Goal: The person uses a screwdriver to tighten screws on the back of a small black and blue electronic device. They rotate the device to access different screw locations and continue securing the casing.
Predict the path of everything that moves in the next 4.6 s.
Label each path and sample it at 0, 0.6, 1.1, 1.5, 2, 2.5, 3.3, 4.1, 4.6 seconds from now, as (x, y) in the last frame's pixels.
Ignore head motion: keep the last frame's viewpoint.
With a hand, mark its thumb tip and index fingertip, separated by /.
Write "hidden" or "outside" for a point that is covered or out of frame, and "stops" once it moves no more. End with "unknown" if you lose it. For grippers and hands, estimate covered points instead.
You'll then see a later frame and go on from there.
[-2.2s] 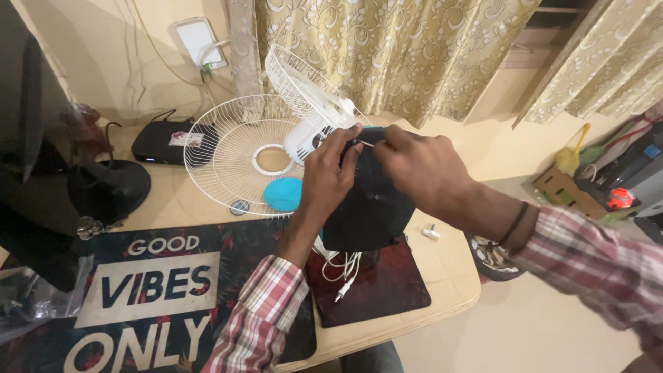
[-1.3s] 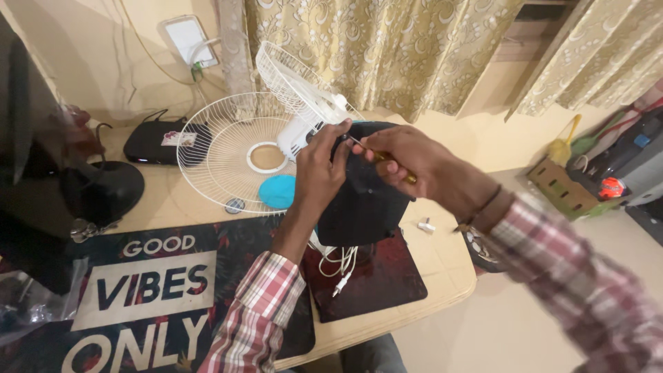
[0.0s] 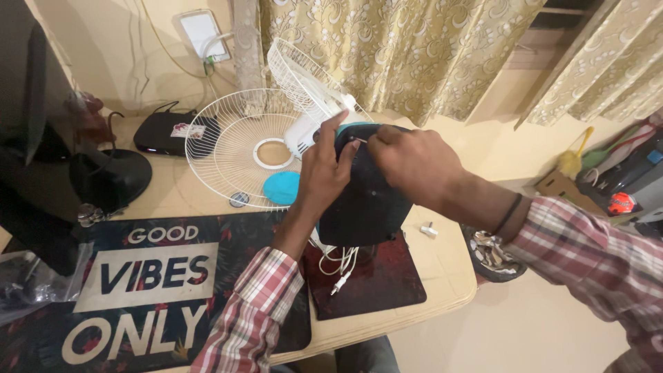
yellow-handled screwdriver: (367, 142) (377, 155) (380, 159) (377, 156) (375, 158) (375, 152) (373, 146) (375, 140) (368, 125)
left hand: (353, 142)/(343, 114) (353, 140)/(345, 121) (350, 141)/(349, 128) (355, 141)/(352, 131) (356, 140)/(351, 129) (360, 138)/(352, 132) (360, 142)/(357, 119) (350, 131)/(352, 123) (362, 135)/(349, 107)
right hand: (390, 164)/(381, 147) (369, 148)/(366, 158) (371, 146)/(365, 157) (371, 148)/(368, 157) (374, 170)/(381, 158) (390, 179)/(380, 149) (386, 169)/(378, 151) (403, 170)/(383, 138) (405, 135)/(377, 113)

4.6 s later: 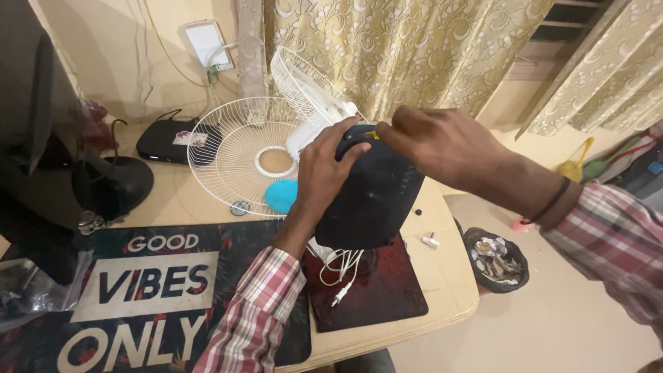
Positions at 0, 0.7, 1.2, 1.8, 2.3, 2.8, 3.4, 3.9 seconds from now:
yellow-handled screwdriver: (375, 135) (380, 149) (383, 146) (382, 147) (374, 139) (381, 137) (393, 148) (371, 151)
left hand: (368, 145)/(356, 116) (368, 134)/(355, 121) (368, 137)/(360, 117) (365, 139)/(362, 105) (362, 138)/(361, 118) (365, 138)/(364, 118) (366, 136)/(360, 111) (356, 144)/(352, 103)
right hand: (411, 145)/(384, 123) (388, 164)/(390, 144) (393, 162)/(392, 140) (396, 166)/(390, 139) (382, 149)/(396, 142) (386, 131)/(403, 148) (405, 151)/(399, 163) (361, 148)/(360, 124)

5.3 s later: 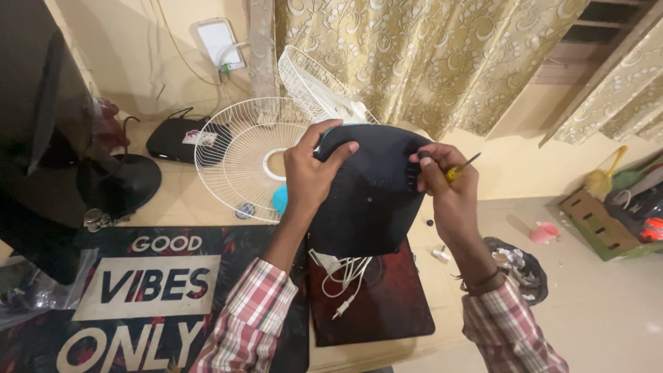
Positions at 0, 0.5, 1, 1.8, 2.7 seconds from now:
yellow-handled screwdriver: (454, 172) (400, 131) (378, 124) (374, 102) (414, 106)
table fan with black and blue base: (368, 190) (364, 183) (360, 174) (353, 163) (358, 162)
small black rubber foot: (424, 155) (384, 109) (378, 92) (370, 74) (383, 97)
left hand: (355, 146)/(339, 123) (345, 119)/(337, 116) (345, 137)/(320, 106) (345, 154)/(313, 105) (342, 147)/(323, 109)
right hand: (424, 161)/(421, 152) (388, 113)/(383, 103) (379, 99)/(378, 87) (370, 79)/(370, 69) (384, 104)/(383, 97)

